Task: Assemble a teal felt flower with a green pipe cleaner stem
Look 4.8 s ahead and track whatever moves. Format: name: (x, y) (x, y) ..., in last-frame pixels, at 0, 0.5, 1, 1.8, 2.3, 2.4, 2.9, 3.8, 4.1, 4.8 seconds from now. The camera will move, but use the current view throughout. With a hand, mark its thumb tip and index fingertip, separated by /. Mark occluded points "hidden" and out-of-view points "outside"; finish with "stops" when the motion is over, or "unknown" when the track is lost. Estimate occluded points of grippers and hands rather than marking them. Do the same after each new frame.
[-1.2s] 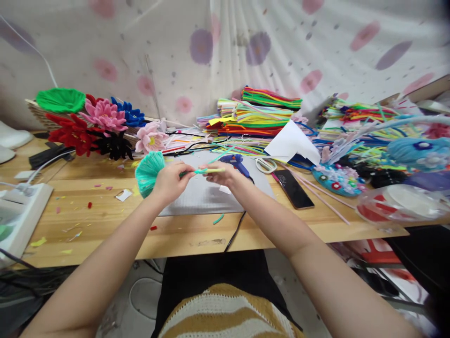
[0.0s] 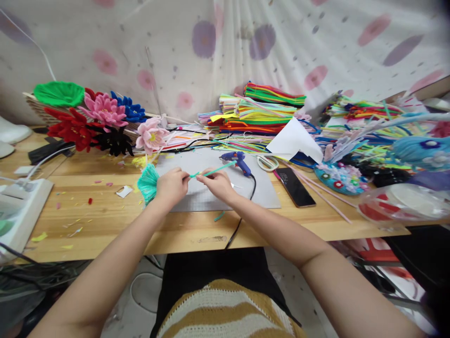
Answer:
teal flower with stem: (149, 183) (151, 182) (153, 175) (153, 179) (147, 189) (150, 187) (148, 186) (142, 193) (149, 182) (151, 187)
teal-green pipe cleaner: (217, 170) (202, 180) (209, 153) (210, 158) (214, 183) (214, 179) (202, 181) (203, 181) (208, 164) (207, 169)
left hand: (189, 177)/(189, 178) (192, 177)/(193, 178) (195, 179)/(197, 180) (196, 184)/(199, 183) (190, 178)/(192, 178) (193, 181)/(194, 182) (195, 177)/(195, 175) (191, 175)/(191, 175) (200, 179)/(200, 180) (199, 180)/(200, 179)
right hand: (196, 175)/(199, 181) (197, 180)/(199, 183) (197, 168)/(205, 171) (198, 174)/(208, 177) (204, 182)/(207, 188) (201, 179)/(206, 184) (201, 181)/(201, 184) (198, 181)/(195, 189) (198, 168)/(205, 174) (198, 172)/(207, 178)

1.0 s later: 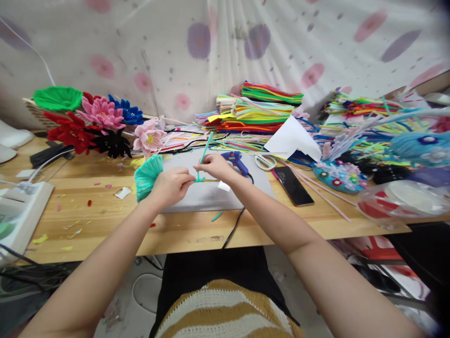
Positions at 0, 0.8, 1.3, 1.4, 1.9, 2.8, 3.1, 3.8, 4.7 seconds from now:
teal flower with stem: (150, 177) (149, 180) (144, 190) (147, 188) (144, 187) (139, 194) (145, 183) (147, 188) (141, 191)
teal-green pipe cleaner: (205, 154) (206, 159) (211, 184) (209, 179) (198, 181) (199, 182) (204, 164) (203, 170) (192, 173)
left hand: (191, 180)/(194, 181) (192, 184)/(196, 184) (186, 179)/(188, 179) (189, 181)/(191, 183) (191, 178)/(191, 176) (188, 175)/(187, 175) (196, 180)/(196, 181) (195, 180)/(196, 180) (188, 173)/(187, 174)
right hand: (193, 169)/(201, 172) (194, 175)/(205, 177) (200, 182)/(203, 188) (197, 179)/(202, 184) (198, 182)/(198, 184) (194, 182)/(192, 189) (194, 169)/(201, 175) (195, 173)/(203, 179) (193, 174)/(194, 185)

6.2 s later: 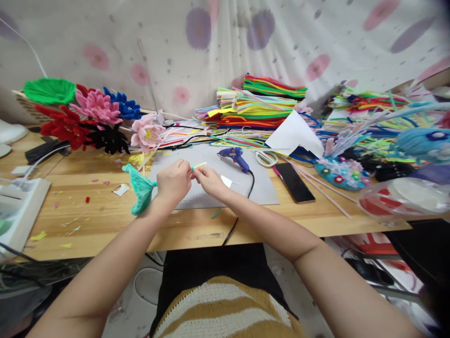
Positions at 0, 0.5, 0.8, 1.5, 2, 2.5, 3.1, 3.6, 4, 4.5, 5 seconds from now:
teal flower with stem: (143, 189) (143, 179) (142, 185) (152, 175) (154, 176) (147, 167) (151, 170) (154, 173) (152, 172) (151, 169) (152, 177)
left hand: (190, 171)/(188, 173) (198, 173)/(195, 174) (194, 169)/(196, 168) (207, 165)/(203, 164) (203, 165)/(201, 165) (200, 161)/(196, 165) (200, 166)/(195, 168) (199, 164)/(197, 165) stops
right hand: (194, 171)/(192, 180) (199, 171)/(208, 174) (197, 170)/(200, 178) (207, 161)/(209, 164) (207, 160)/(207, 160) (200, 159)/(206, 166) (201, 163)/(204, 168) (208, 155)/(207, 159) (203, 161)/(205, 162) (203, 160)/(204, 162) (202, 164)/(202, 165)

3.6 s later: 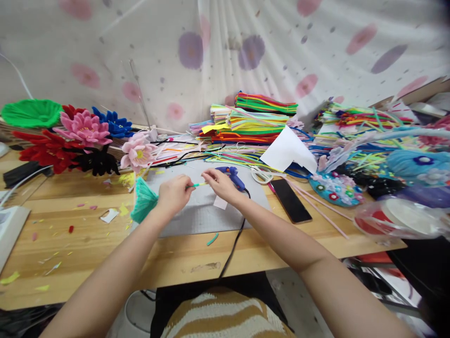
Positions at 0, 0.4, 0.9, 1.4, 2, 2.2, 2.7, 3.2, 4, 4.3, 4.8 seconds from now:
teal flower with stem: (145, 200) (143, 200) (142, 197) (143, 205) (143, 195) (143, 201) (150, 217) (166, 229) (184, 226) (185, 225) (180, 222)
left hand: (193, 187)/(191, 188) (195, 187)/(192, 188) (193, 186)/(191, 186) (193, 190)/(193, 187) (194, 186)/(191, 187) (194, 187)/(192, 188) (191, 184)/(191, 184) (192, 182)/(195, 182) (196, 175)/(195, 171) (193, 175)/(193, 173) (193, 175)/(193, 169)
right hand: (203, 177)/(202, 181) (198, 185)/(200, 185) (197, 184)/(198, 185) (196, 187)/(197, 188) (199, 185)/(199, 184) (200, 184)/(198, 184) (194, 178)/(194, 181) (192, 176)/(192, 179) (197, 173)/(197, 177) (195, 172)/(198, 172) (193, 168)/(195, 173)

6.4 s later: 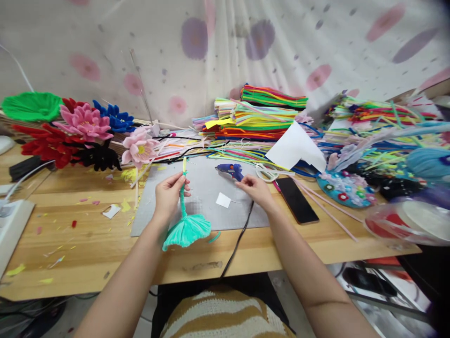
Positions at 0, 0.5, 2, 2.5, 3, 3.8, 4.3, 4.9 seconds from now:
teal flower with stem: (186, 227) (177, 225) (178, 225) (178, 224) (178, 224) (167, 221) (171, 222) (171, 233)
blue hot glue gun: (231, 171) (235, 166) (222, 174) (223, 174) (224, 174) (241, 169) (250, 174) (250, 174)
left hand: (188, 176)/(187, 173) (188, 176)/(188, 173) (189, 177)/(191, 175) (189, 177)/(191, 176) (189, 176)/(191, 175) (190, 172)/(189, 170) (198, 175)/(198, 174) (204, 182)/(205, 182)
right hand: (233, 182)/(239, 186) (229, 174)/(230, 177) (213, 183)/(214, 182) (214, 182)/(215, 181) (215, 183)/(216, 181) (237, 175)/(242, 173) (227, 185)/(231, 177) (207, 182)/(204, 168)

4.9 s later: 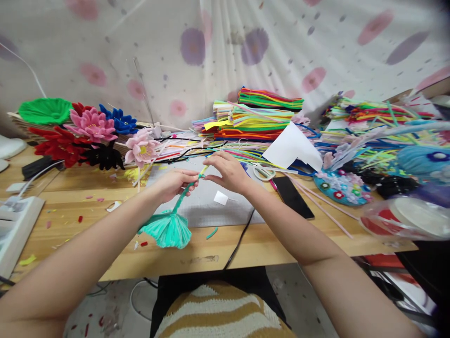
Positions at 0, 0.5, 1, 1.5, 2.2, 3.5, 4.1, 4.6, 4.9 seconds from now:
teal flower with stem: (169, 225) (169, 220) (144, 189) (140, 177) (138, 185) (129, 180) (135, 180) stops
teal-green pipe cleaner: hidden hidden hidden hidden hidden hidden (196, 173) (166, 178) (199, 190)
left hand: (201, 179)/(202, 180) (204, 180)/(203, 181) (197, 175)/(197, 175) (194, 172)/(193, 177) (190, 180)/(188, 185) (171, 186)/(170, 190) (175, 171)/(174, 164) (132, 180)/(122, 177) (158, 171)/(150, 162)
right hand: (204, 179)/(202, 166) (204, 179)/(204, 171) (199, 170)/(205, 172) (196, 171)/(204, 173) (194, 179)/(199, 181) (211, 146)/(210, 146) (178, 168)/(176, 168) (174, 180)/(173, 180) (198, 189)/(198, 193)

